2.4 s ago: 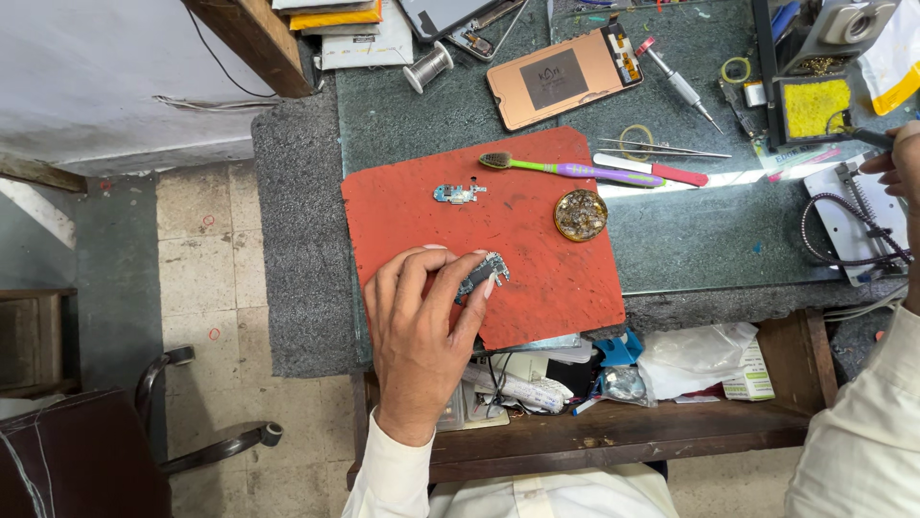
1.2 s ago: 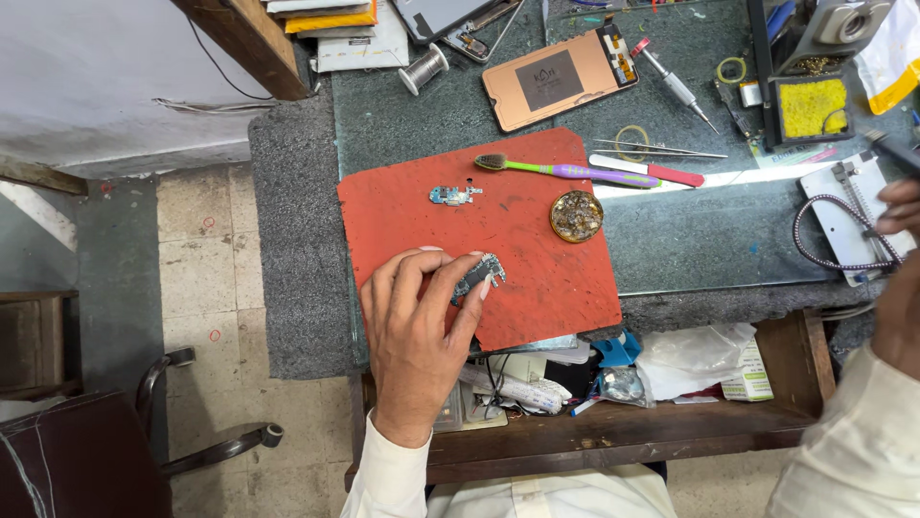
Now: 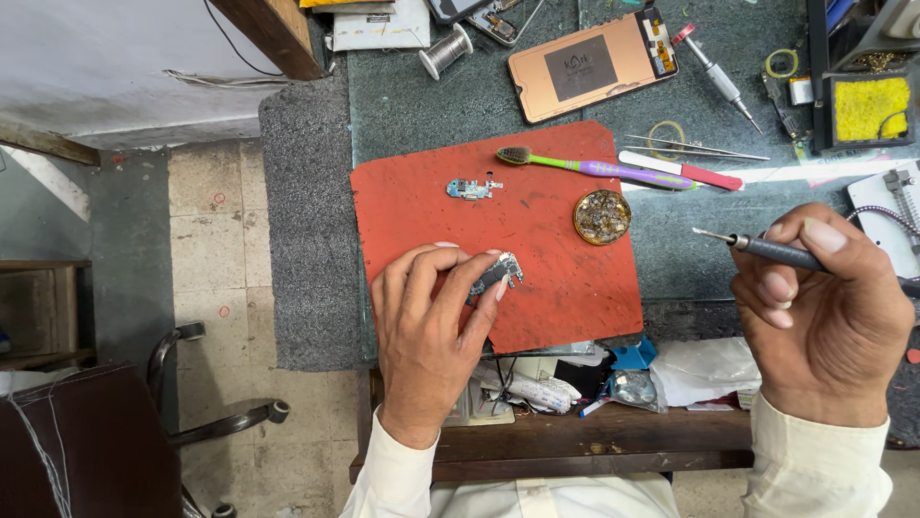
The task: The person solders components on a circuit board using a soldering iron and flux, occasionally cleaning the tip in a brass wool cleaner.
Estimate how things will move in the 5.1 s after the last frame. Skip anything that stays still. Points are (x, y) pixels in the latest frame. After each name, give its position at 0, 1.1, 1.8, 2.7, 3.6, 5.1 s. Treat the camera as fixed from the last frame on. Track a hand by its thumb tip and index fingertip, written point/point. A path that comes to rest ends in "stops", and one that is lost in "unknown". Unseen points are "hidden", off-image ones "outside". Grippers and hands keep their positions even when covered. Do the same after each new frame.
black soldering iron: (802, 259) (802, 293) (735, 277) (708, 267) (784, 247) (691, 296)
round gold flux tin: (601, 217) (601, 217) (601, 217) (601, 217) (619, 223) (552, 225)
dark phone circuit board: (496, 273) (495, 273) (494, 274) (496, 277) (478, 284) hidden
left hand: (503, 289)/(493, 256) (502, 289)/(491, 255) (501, 292)/(490, 258) (513, 294)/(490, 254) (621, 250)/(637, 181) (544, 257)/(562, 192)
right hand: (831, 232)/(785, 246) (784, 296)/(772, 275) (663, 242)/(682, 221) (644, 226)/(655, 219) (764, 207)/(747, 190) (634, 266)/(635, 257)

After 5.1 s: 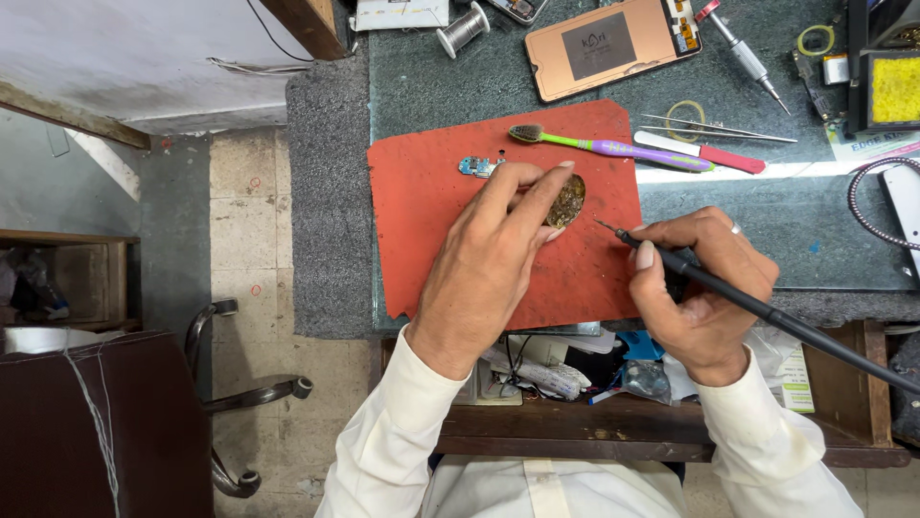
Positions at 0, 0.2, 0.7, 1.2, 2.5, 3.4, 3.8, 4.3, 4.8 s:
black soldering iron: (706, 279) (700, 279) (693, 281) (688, 282) (683, 286) (682, 285) (685, 283) stops
round gold flux tin: (561, 201) (568, 203) (573, 208) (574, 214) (574, 220) (575, 223) (577, 220) (576, 224) (577, 214)
left hand: (552, 234)/(571, 167) (557, 234)/(574, 167) (563, 238)/(577, 170) (563, 233)/(580, 173) (565, 232)/(588, 173) (563, 232)/(587, 173) (560, 234)/(588, 171) (551, 236)/(590, 177) (557, 229)/(584, 172)
right hand: (647, 247)/(648, 238) (639, 246)/(642, 237) (630, 245)/(636, 236) (625, 246)/(633, 239) (620, 249)/(629, 241) (623, 252)/(630, 244) (626, 250)/(631, 242) (626, 251)/(630, 242) (631, 242)/(638, 237)

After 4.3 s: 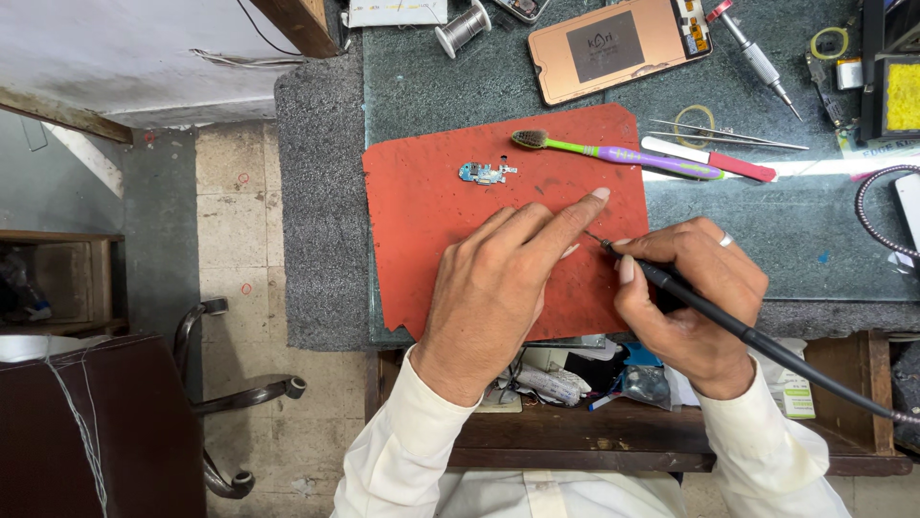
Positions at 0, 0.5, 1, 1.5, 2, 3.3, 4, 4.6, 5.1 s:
black soldering iron: (689, 295) (694, 294) (689, 299) (690, 303) (689, 302) (715, 283) (617, 334) stops
round gold flux tin: (578, 235) (579, 224) (579, 223) (581, 225) (580, 229) (555, 202) stops
left hand: (553, 248)/(594, 189) (560, 241)/(588, 184) (558, 243)/(587, 184) (552, 243)/(591, 185) (552, 243)/(595, 183) (499, 284)/(491, 239) stops
right hand: (629, 262)/(633, 254) (634, 254)/(641, 249) (629, 257)/(635, 250) (631, 260)/(634, 255) (633, 259)/(636, 254) (681, 257)/(678, 257) (566, 302)/(582, 289) stops

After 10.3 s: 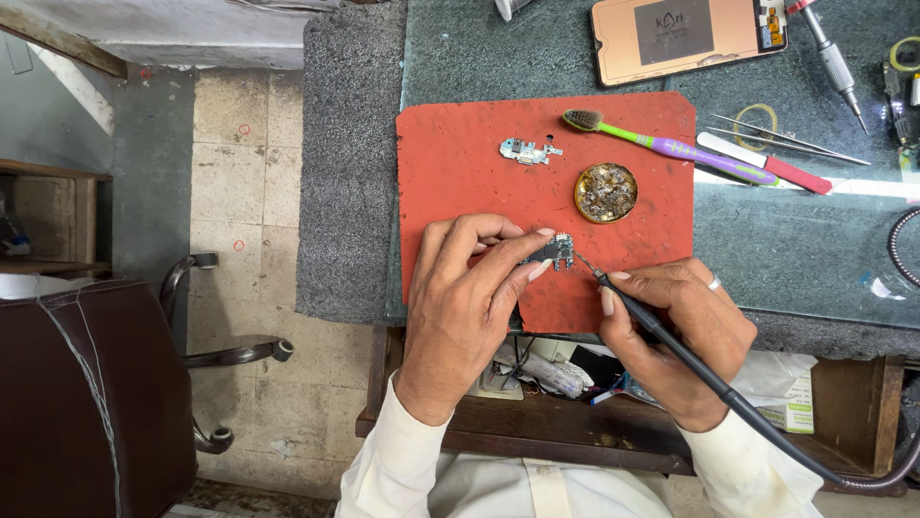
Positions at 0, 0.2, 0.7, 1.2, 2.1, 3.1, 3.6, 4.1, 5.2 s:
black soldering iron: (663, 334) (664, 334) (664, 333) (663, 335) (663, 331) (663, 329) (663, 329) (661, 329) (723, 316)
right hand: (606, 292)/(626, 283) (606, 290)/(625, 282) (606, 291)/(627, 282) (606, 292)/(626, 282) (608, 288)/(627, 279) (607, 286)/(626, 277) (608, 286)/(627, 277) (605, 286)/(627, 277) (658, 252)/(685, 255)

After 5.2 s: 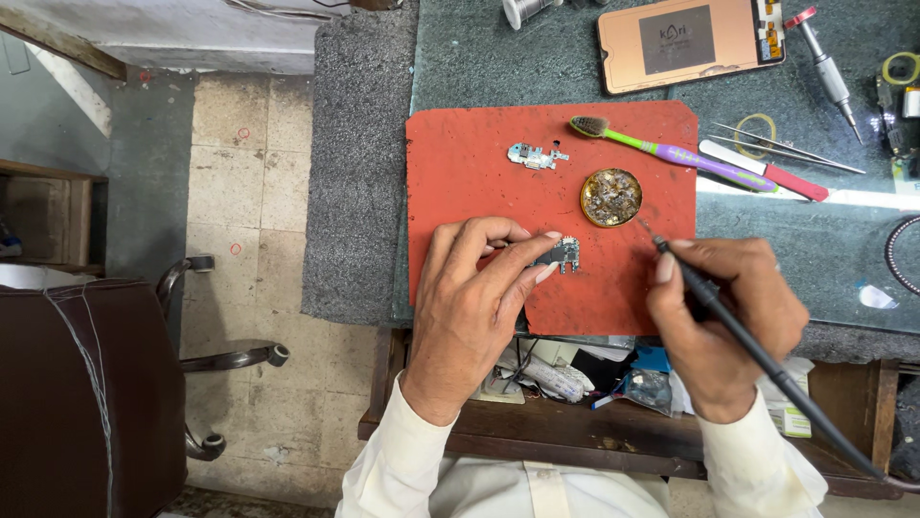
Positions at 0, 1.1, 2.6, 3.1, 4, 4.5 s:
black soldering iron: (727, 319) (721, 325) (710, 327) (710, 327) (712, 324) (782, 311)
round gold flux tin: (611, 197) (644, 210) (639, 226) (640, 227) (640, 227) (628, 197)
dark phone circuit board: (553, 255) hidden (585, 265) stops
left hand: (548, 274)/(553, 234) (613, 239)/(653, 172) (614, 237)/(667, 201) (605, 239)/(664, 202) (591, 234)/(663, 199) (603, 214)/(627, 152)
right hand: (663, 256)/(690, 259) (668, 270)/(689, 269) (658, 271)/(677, 270) (659, 271)/(680, 272) (662, 267)/(681, 269) (730, 266)/(735, 276)

